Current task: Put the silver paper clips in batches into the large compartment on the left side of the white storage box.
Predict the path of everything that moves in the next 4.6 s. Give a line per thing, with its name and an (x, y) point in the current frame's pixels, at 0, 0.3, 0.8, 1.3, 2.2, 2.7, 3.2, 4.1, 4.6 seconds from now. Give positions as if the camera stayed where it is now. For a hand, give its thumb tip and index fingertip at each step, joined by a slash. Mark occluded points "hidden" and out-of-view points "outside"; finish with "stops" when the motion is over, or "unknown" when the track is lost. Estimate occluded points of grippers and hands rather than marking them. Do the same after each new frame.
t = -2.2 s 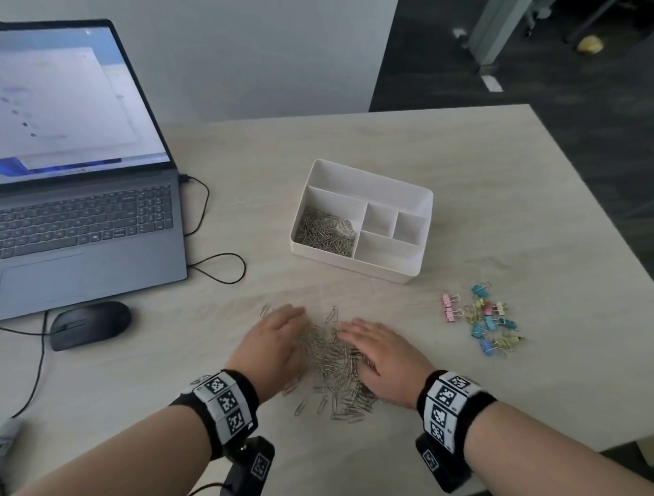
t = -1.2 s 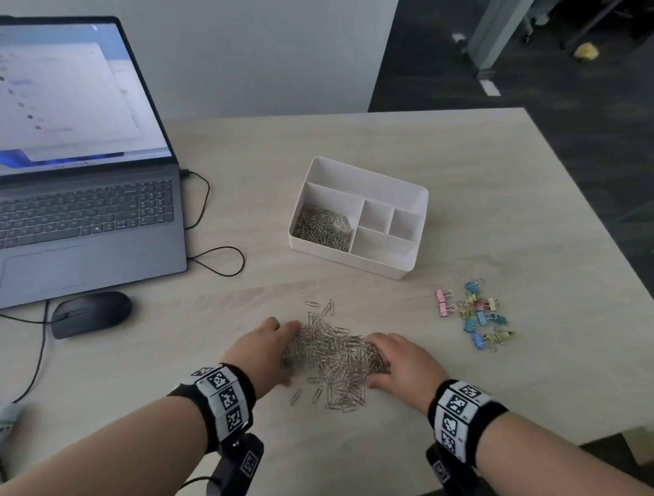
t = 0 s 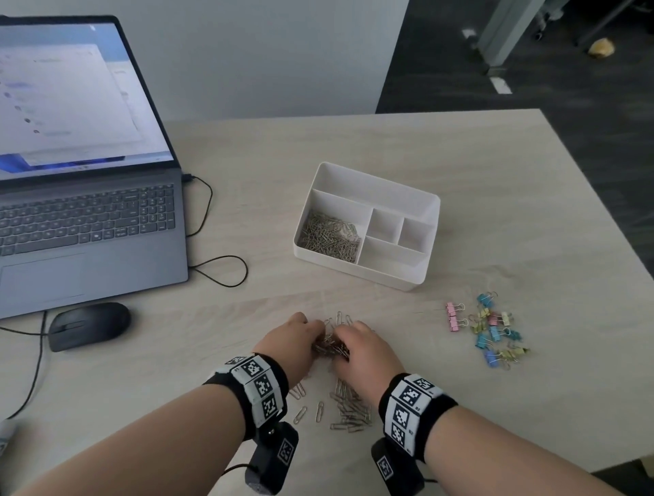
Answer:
pile of silver paper clips: (330, 350) (331, 345) (334, 366) (334, 366) (334, 366) (344, 377) (342, 378) (333, 361) (335, 354)
left hand: (315, 345)/(320, 337) (319, 332)/(321, 327) (341, 217)/(340, 213) (298, 234)/(305, 233) (296, 355)/(302, 312) (327, 402)/(328, 337) (310, 390)/(306, 383) (326, 380)/(315, 330) (337, 371)/(330, 322)
right hand: (338, 356)/(331, 340) (350, 350)/(348, 344) (358, 344)/(358, 342) (337, 270)/(338, 269) (369, 325)/(359, 308) (364, 405)/(369, 349) (381, 399)/(377, 395) (343, 379)/(354, 354) (333, 380)/(334, 330)

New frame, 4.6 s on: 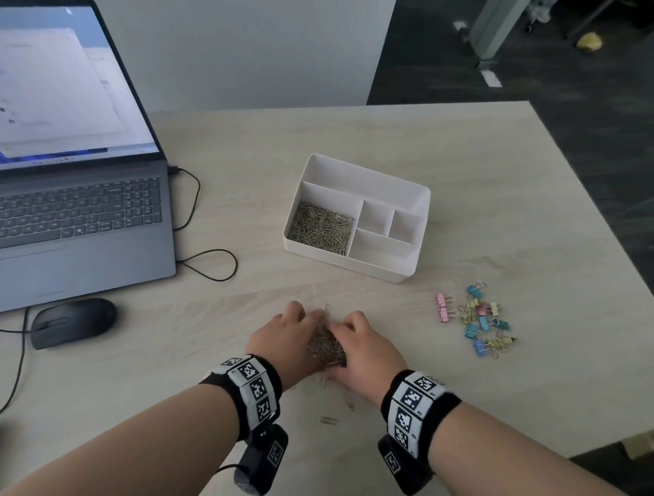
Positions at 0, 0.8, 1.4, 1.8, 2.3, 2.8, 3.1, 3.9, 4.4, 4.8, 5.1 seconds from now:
pile of silver paper clips: (327, 347) (323, 338) (321, 352) (321, 352) (321, 352) (321, 352) (324, 366) (315, 364) (314, 359) (320, 361) (326, 349)
left hand: (329, 363)/(322, 315) (312, 332)/(314, 327) (316, 222)/(311, 223) (299, 225)/(301, 224) (265, 301)/(270, 306) (294, 348)/(297, 309) (310, 397)/(321, 339) (291, 386)/(281, 378) (312, 391)/(295, 330) (312, 384)/(315, 345) (322, 346)/(319, 343)
right hand: (324, 372)/(325, 322) (338, 336)/(330, 328) (339, 328)/(340, 326) (334, 270)/(334, 269) (309, 229)/(305, 217) (354, 339)/(345, 310) (333, 383)/(327, 336) (324, 403)/(332, 393) (312, 376)/(334, 305) (326, 370)/(322, 348) (336, 345)/(333, 344)

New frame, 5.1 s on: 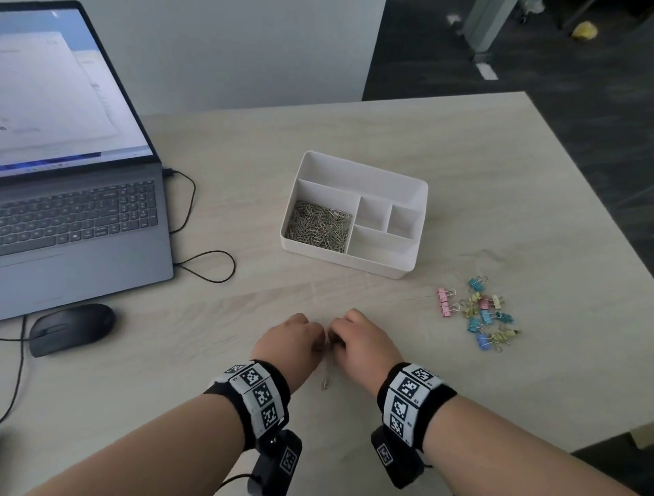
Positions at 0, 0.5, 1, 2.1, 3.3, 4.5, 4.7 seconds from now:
pile of silver paper clips: (327, 348) (329, 332) (323, 353) (323, 353) (316, 359) (325, 348) (325, 348)
left hand: (323, 346)/(320, 342) (316, 330)/(320, 330) (328, 221)/(326, 217) (279, 352)/(278, 336) (308, 364)/(313, 331) (306, 266)/(310, 265) (307, 221)/(310, 219)
right hand: (337, 344)/(334, 343) (348, 337)/(347, 334) (353, 332)/(350, 329) (348, 285)/(344, 281) (316, 376)/(315, 335) (333, 273)/(331, 273) (336, 228)/(333, 230)

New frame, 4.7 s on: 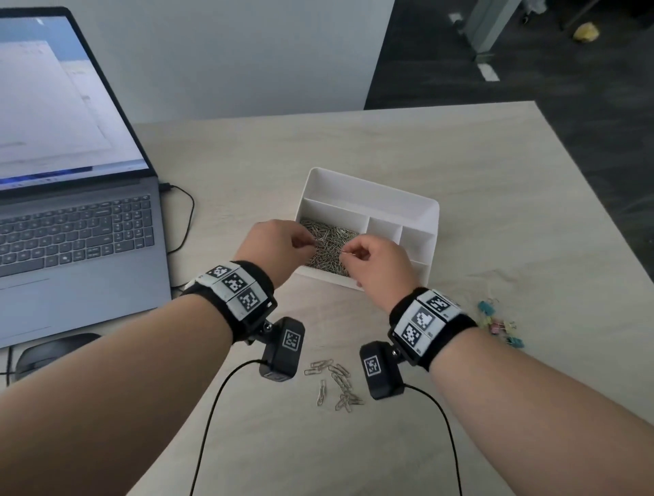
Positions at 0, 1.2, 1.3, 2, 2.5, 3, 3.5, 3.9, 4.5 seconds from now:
pile of silver paper clips: (334, 384) (332, 386) (332, 386) (337, 362) (342, 402) (342, 402) (344, 399) (337, 391) (349, 397)
left hand: (314, 246)/(317, 243) (324, 380)/(329, 373) (325, 375)/(326, 374) (315, 371)/(312, 369) (302, 355)/(310, 352) (317, 247)/(317, 241) (304, 351)/(300, 342) (322, 374)/(324, 375) (334, 393)/(332, 391)
right hand: (344, 254)/(341, 255) (333, 396)/(334, 381) (332, 393)/(335, 384) (348, 356)/(347, 356) (334, 261)/(335, 258) (352, 373)/(339, 359) (343, 418)/(336, 382) (353, 396)/(351, 392) (361, 400)/(361, 398)

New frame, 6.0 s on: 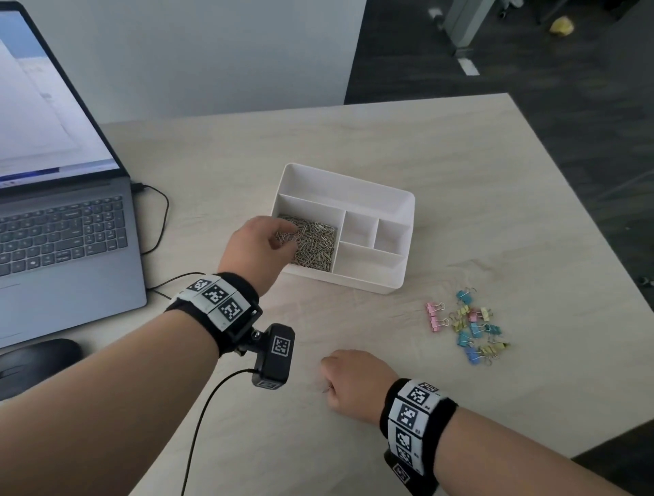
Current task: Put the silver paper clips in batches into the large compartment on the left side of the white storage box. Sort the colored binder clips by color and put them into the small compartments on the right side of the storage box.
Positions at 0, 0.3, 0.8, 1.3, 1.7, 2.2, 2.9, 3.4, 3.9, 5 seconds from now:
white storage box: (341, 227) (341, 226) (329, 257) (328, 262) stops
bunch of colored binder clips: (474, 328) (474, 328) (474, 328) (474, 328) (474, 328) (472, 327) (461, 338) (387, 284) (371, 293) (370, 293)
pink binder clip: hidden hidden hidden hidden hidden hidden (402, 339) (402, 339) (402, 339) (455, 347)
left hand: (292, 241)/(294, 228) (280, 247)/(272, 235) (269, 304)/(258, 285) (293, 331)/(289, 326) (399, 367)/(406, 345) (461, 335)/(471, 290) (434, 339)/(434, 337) (380, 288)/(374, 292) (355, 299)/(366, 290) (403, 347)/(407, 349)
right hand: (330, 384)/(330, 380) (325, 308)/(330, 308) (306, 281)/(302, 281) (360, 334)/(353, 315) (451, 366)/(455, 339) (469, 349)/(482, 309) (488, 348)/(491, 341) (403, 286)/(401, 280) (377, 296)/(373, 287) (458, 347)/(460, 344)

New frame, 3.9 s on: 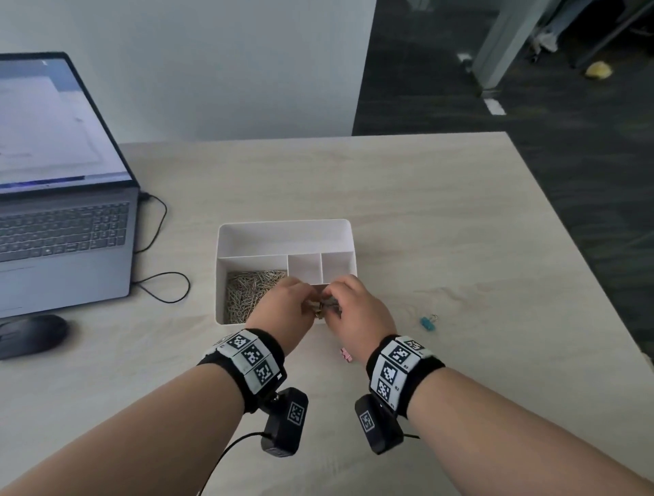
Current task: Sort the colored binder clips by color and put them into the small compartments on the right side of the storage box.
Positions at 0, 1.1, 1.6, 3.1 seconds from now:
teal binder clip: (427, 323) (427, 323) (430, 309) hidden
pink binder clip: (346, 355) (412, 373) (423, 341) hidden
left hand: (305, 310)/(318, 302) (353, 364)/(358, 367) (335, 352)/(339, 349) (302, 325)/(308, 322)
right hand: (327, 309)/(325, 300) (410, 372)/(413, 369) (427, 343)/(434, 298) (401, 401)/(401, 360)

